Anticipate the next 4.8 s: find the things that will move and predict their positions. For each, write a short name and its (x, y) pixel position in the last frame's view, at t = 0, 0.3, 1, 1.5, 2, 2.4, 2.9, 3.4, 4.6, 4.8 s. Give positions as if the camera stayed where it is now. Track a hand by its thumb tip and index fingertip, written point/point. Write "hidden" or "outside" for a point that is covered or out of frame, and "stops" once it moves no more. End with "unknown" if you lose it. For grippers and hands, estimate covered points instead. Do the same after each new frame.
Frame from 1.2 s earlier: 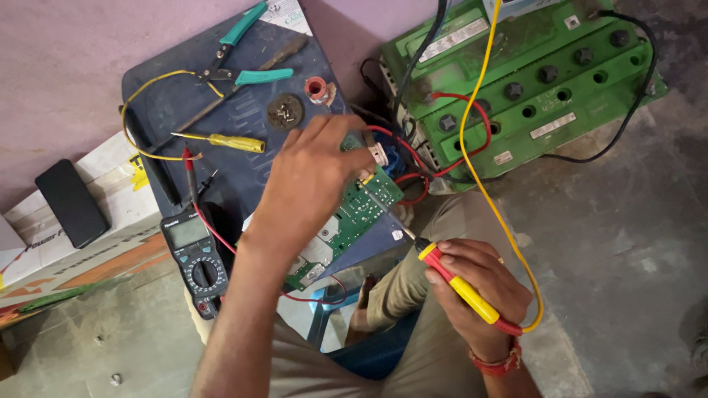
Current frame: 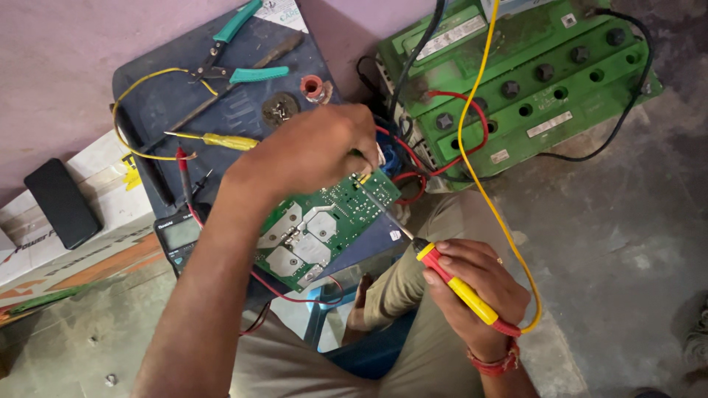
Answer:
red and yellow soldering iron: (448, 272) (448, 273) (445, 273) (445, 273) (467, 272) (454, 281) (446, 278) stops
left hand: (360, 169)/(371, 164) (359, 168)/(365, 159) (350, 177)/(351, 170) (330, 187)/(336, 176) (360, 229)/(327, 170) (358, 219)/(342, 176) (358, 218)/(345, 179) stops
right hand: (424, 269)/(443, 260) (425, 269)/(444, 260) (424, 269)/(441, 258) (424, 268)/(442, 259) (449, 267)/(466, 259) (436, 273)/(453, 265) (427, 269)/(444, 262) stops

